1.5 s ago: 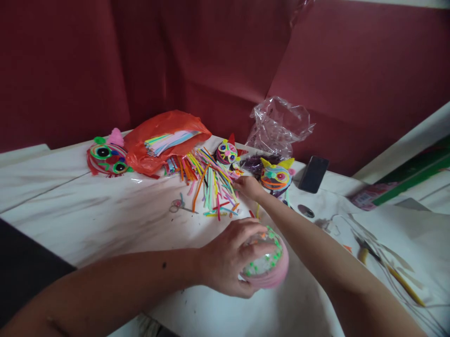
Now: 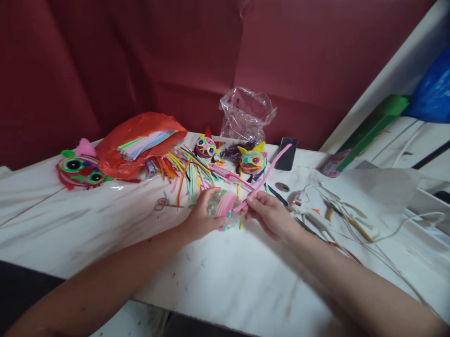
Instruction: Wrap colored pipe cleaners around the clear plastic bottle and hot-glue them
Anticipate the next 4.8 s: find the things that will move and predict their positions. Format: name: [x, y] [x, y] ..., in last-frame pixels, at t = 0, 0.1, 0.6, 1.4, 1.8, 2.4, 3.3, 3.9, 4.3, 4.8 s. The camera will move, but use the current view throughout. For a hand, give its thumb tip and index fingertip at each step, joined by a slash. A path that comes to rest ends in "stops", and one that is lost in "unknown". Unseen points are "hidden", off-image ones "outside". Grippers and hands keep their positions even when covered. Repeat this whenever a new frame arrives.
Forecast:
long pink pipe cleaner: [264, 179] [261, 177] [262, 165] [240, 183] [252, 192] [255, 209] [255, 210] [255, 212] [254, 210] [254, 207]
left hand: [227, 221]/[220, 191] [229, 221]/[221, 193] [229, 220]/[222, 193] [227, 221]/[223, 197] [228, 222]/[224, 196] [229, 222]/[224, 196] [227, 223]/[224, 196] [229, 224]/[225, 196] [223, 207]/[225, 194] [230, 221]/[224, 195]
right hand: [247, 198]/[248, 206] [245, 201]/[247, 210] [244, 202]/[247, 211] [254, 202]/[252, 195] [243, 215]/[240, 211] [240, 211]/[241, 213] [239, 213]/[241, 218] [239, 214]/[241, 216] [240, 213]/[242, 216] [242, 211]/[242, 210]

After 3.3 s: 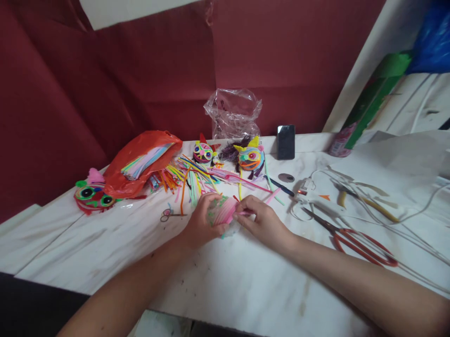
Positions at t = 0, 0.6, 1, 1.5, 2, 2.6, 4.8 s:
left hand: [227, 225]/[221, 199] [228, 226]/[222, 199] [219, 211]/[222, 197] [229, 223]/[221, 198] [228, 224]/[221, 199] [224, 217]/[223, 197] [231, 234]/[225, 200]

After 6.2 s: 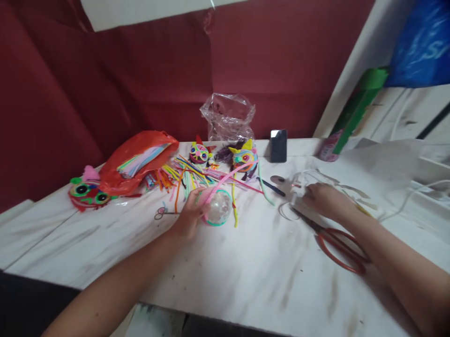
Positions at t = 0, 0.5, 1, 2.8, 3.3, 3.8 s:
white hot glue gun: [301, 190] [267, 213] [262, 219] [265, 221] [265, 214] [266, 213]
long pink pipe cleaner: [226, 179] [233, 174] [235, 180] hidden hidden [246, 169]
left hand: [211, 204]/[205, 191] [215, 209]/[207, 193] [219, 214]/[209, 194] unknown
right hand: [303, 195]/[305, 197] [270, 225]/[259, 228] [264, 231]/[255, 234] [266, 232]/[258, 236] [268, 229]/[261, 234] [268, 227]/[261, 233]

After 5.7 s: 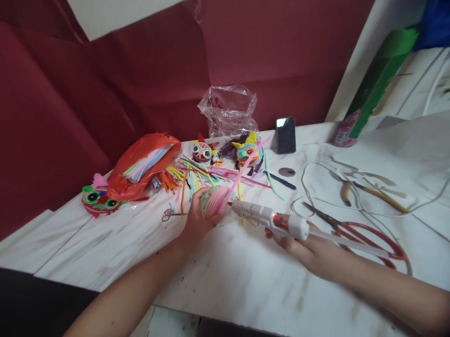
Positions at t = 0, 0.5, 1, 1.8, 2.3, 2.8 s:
white hot glue gun: [270, 219] [276, 210] [276, 215] [272, 221] [298, 179] [298, 194]
long pink pipe cleaner: [244, 168] [247, 162] [251, 163] [243, 167] [233, 161] hidden
left hand: [223, 215]/[209, 191] [218, 216]/[209, 191] [220, 216]/[209, 191] [220, 215]/[209, 192] [214, 206]/[203, 188] unknown
right hand: [276, 232]/[270, 240] [279, 226]/[272, 237] [280, 231]/[271, 242] [278, 236]/[273, 248] [295, 196]/[293, 199] [302, 193]/[309, 195]

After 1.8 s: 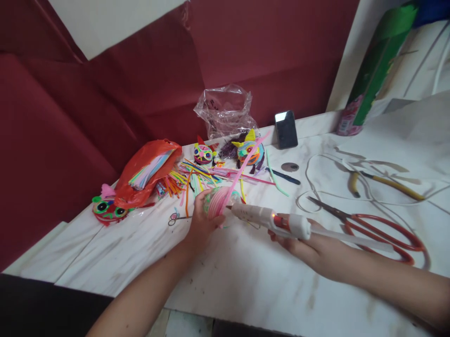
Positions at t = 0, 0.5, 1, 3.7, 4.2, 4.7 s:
white hot glue gun: [270, 220] [296, 175] [303, 188] stops
long pink pipe cleaner: [243, 167] [232, 161] hidden [263, 211] [257, 213] [259, 212]
left hand: [224, 217]/[211, 194] [216, 207]/[205, 190] unknown
right hand: [281, 234]/[277, 246] [297, 192]/[296, 195] [305, 188]/[313, 190] [236, 209]/[243, 210] [237, 212]/[244, 212] [239, 213]/[244, 213]

